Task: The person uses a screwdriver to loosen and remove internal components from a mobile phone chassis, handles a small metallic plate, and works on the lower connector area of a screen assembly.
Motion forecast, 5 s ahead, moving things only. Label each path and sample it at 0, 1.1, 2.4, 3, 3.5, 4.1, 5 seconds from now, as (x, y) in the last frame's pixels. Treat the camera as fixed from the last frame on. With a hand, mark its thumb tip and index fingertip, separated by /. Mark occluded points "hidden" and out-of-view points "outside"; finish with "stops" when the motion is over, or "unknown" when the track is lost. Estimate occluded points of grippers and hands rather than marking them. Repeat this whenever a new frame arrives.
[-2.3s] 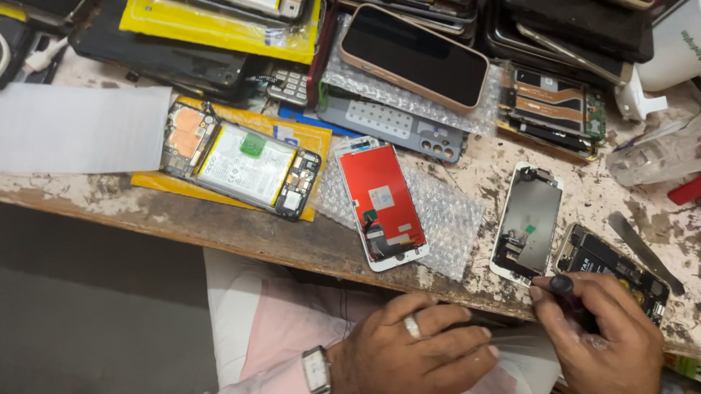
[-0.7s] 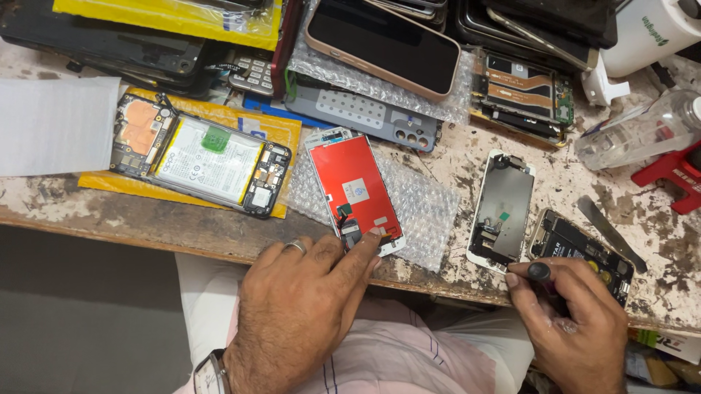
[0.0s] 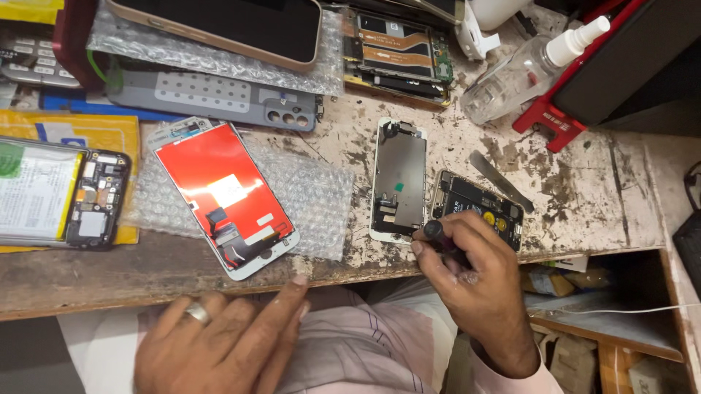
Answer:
black and purple precision screwdriver: (442, 240) (440, 248) (440, 235) (423, 237) (420, 228) (407, 242) (423, 227)
left hand: (291, 313)/(294, 273) (318, 328)/(328, 293) (402, 286)/(397, 227) (402, 288)/(390, 226) (383, 295)/(376, 227) (362, 277)/(373, 221) (388, 284)/(390, 202)
right hand: (421, 247)/(423, 236) (433, 255)/(437, 238) (437, 246)/(438, 222) (428, 252)/(420, 225) (431, 246)/(414, 213) (417, 248)/(412, 227) (414, 244)/(418, 212)

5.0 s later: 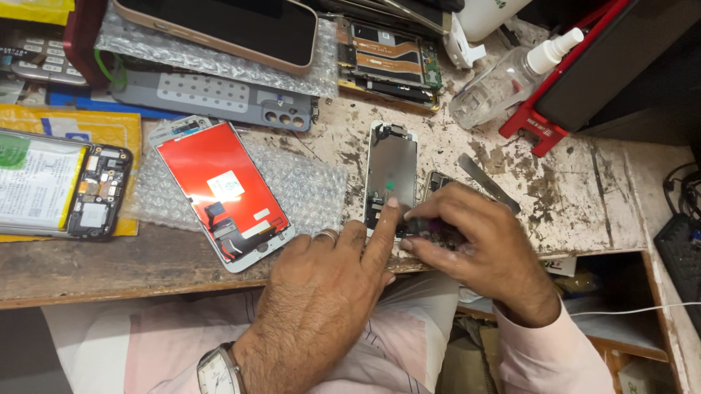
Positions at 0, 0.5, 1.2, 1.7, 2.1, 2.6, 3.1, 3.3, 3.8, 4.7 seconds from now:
black and purple precision screwdriver: (422, 229) (428, 228) (450, 226) (433, 243) (429, 240) (439, 235) (441, 235) (438, 238) (441, 227) (430, 232)
left hand: (388, 284)/(390, 204) (391, 285)/(392, 215) (377, 254)/(390, 222) (374, 261)/(379, 237) (366, 266)/(363, 243) (360, 267)/(360, 244) (360, 266)/(359, 243) (361, 266)/(359, 242) (363, 266)/(357, 253) (275, 300)/(257, 284)
right hand: (413, 245)/(416, 215) (417, 242)/(418, 215) (447, 241)/(431, 213) (425, 254)/(424, 229) (420, 250)/(422, 230) (416, 242)/(415, 232) (417, 242)/(425, 230) (417, 245)/(424, 233) (417, 233)/(422, 224) (416, 245)/(426, 227)

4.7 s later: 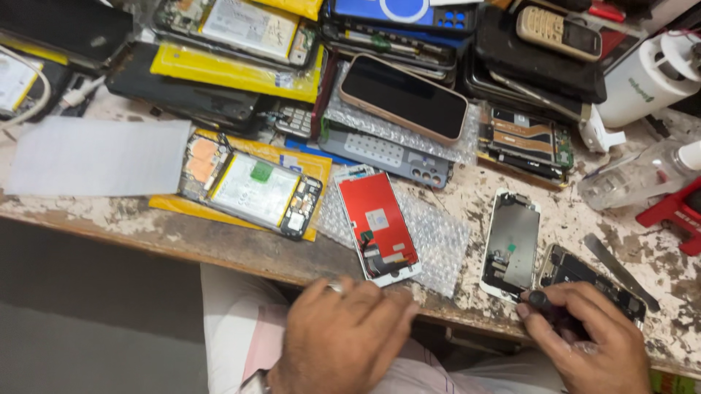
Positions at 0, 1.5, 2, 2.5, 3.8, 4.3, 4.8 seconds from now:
black and purple precision screwdriver: (550, 310) (563, 319) (553, 315) (555, 315) (540, 313) (546, 308) (538, 307)
left hand: (411, 313)/(401, 296) (402, 272)/(384, 221) (431, 298)/(401, 224) (407, 300)/(403, 256) (400, 284)/(407, 255) (394, 289)/(397, 261) (390, 291)/(392, 259)
right hand: (531, 319)/(545, 304) (546, 324)/(551, 304) (530, 318)/(539, 300) (536, 318)/(545, 298) (521, 321)/(530, 303) (520, 315)/(528, 302) (515, 311)/(523, 295)

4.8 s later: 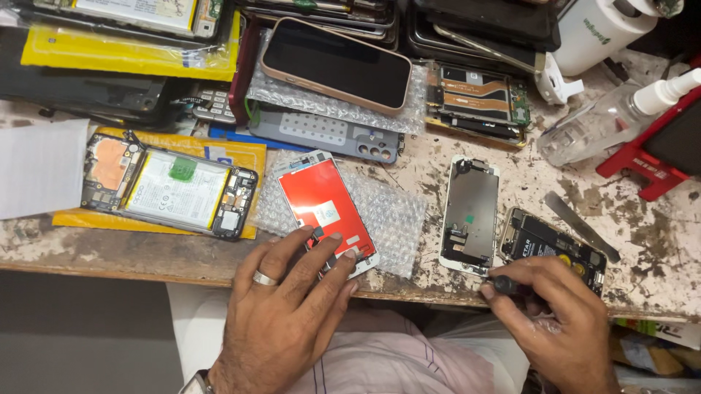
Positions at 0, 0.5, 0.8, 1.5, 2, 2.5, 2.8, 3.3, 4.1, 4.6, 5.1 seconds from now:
black and purple precision screwdriver: (515, 288) (529, 297) (541, 295) (529, 292) (531, 293) (531, 288) (534, 291) (548, 297) (525, 296) (526, 288) (534, 282)
white phone screen assembly with grey metal backplate: (470, 216) (470, 216) (470, 216) (470, 216) (470, 216) (470, 216) (470, 216) (470, 216) (470, 216) (470, 216) (488, 219)
left hand: (349, 291)/(347, 256) (364, 301)/(363, 274) (425, 355)/(422, 339) (457, 346)/(461, 318) (453, 337)/(454, 322) (448, 337)/(446, 322) (450, 343)/(450, 327) (452, 345)/(465, 320) (445, 349)/(454, 322) (441, 346)/(453, 319) (455, 319)/(472, 279)
right hand: (491, 293)/(499, 276) (512, 303)/(519, 280) (527, 300)/(524, 272) (516, 299)/(512, 268) (514, 298)/(513, 273) (507, 294)/(510, 271) (513, 296)/(512, 269) (527, 300)/(526, 278) (500, 297)/(504, 277) (501, 290)/(498, 274) (505, 283)/(503, 270)

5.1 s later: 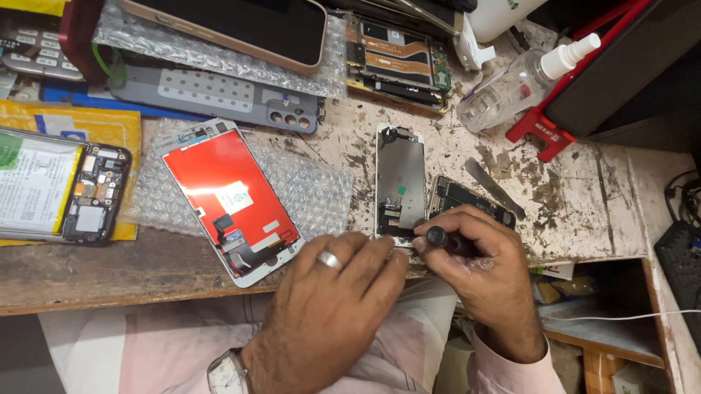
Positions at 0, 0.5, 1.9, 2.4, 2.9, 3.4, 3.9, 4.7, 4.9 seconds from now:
black and purple precision screwdriver: (449, 242) (465, 236) (462, 232) (476, 230) (479, 229) (461, 250) (460, 251) (465, 245) (468, 245)
white phone screen assembly with grey metal backplate: (401, 184) (407, 177) (413, 173) (415, 172) (415, 172) (415, 181) (422, 183) (425, 186) (428, 184)
left hand: (384, 297)/(396, 253) (398, 269)/(403, 238) (395, 259)/(406, 228) (393, 258)/(415, 227) (406, 254)/(422, 218) (402, 258)/(411, 233) (406, 254)/(408, 232) (407, 257)/(408, 242) (404, 259)/(409, 242)
right hand: (423, 247)/(421, 235) (437, 242)/(434, 230) (429, 236)/(432, 221) (442, 227)/(437, 214) (442, 224)/(438, 212) (426, 244)/(421, 230) (424, 244)/(418, 232) (430, 241)/(423, 231) (432, 241)/(426, 230)

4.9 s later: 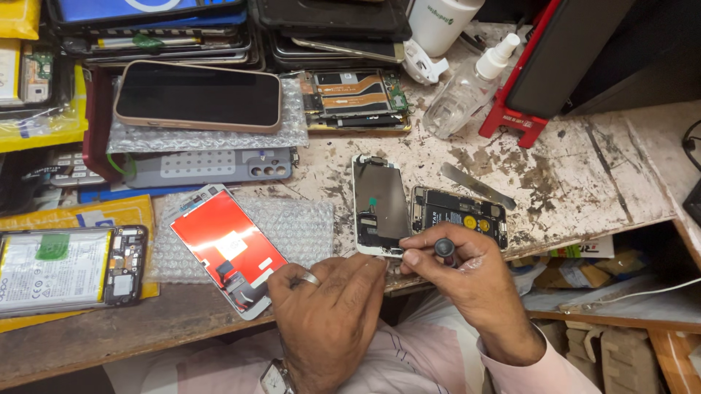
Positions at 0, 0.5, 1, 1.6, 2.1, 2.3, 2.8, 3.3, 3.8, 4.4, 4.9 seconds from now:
black and purple precision screwdriver: (447, 252) (448, 252) (448, 250) (445, 258) (441, 258) (440, 255) (439, 251) (450, 299) (384, 369) (395, 307) (380, 305)
small metallic plate: hidden hidden hidden hidden hidden hidden hidden hidden hidden (342, 330) (322, 324)
left hand: (379, 275)/(376, 259) (388, 288)/(379, 264) (390, 292)/(382, 262) (373, 303)/(380, 279) (371, 309)/(377, 294) (369, 309)/(377, 291) (371, 317)/(378, 288) (353, 319)/(360, 294) (336, 336)/(330, 314) (317, 362)/(312, 332) (308, 345)/(307, 330)
right hand: (411, 254)/(406, 245) (412, 252)/(406, 244) (411, 252)/(404, 243) (411, 262)/(404, 243) (409, 261)/(403, 243) (409, 261)/(402, 245) (412, 261)/(403, 240) (404, 303)/(405, 283) (344, 337)/(348, 318) (352, 334)/(358, 319) (338, 334)/(341, 318)

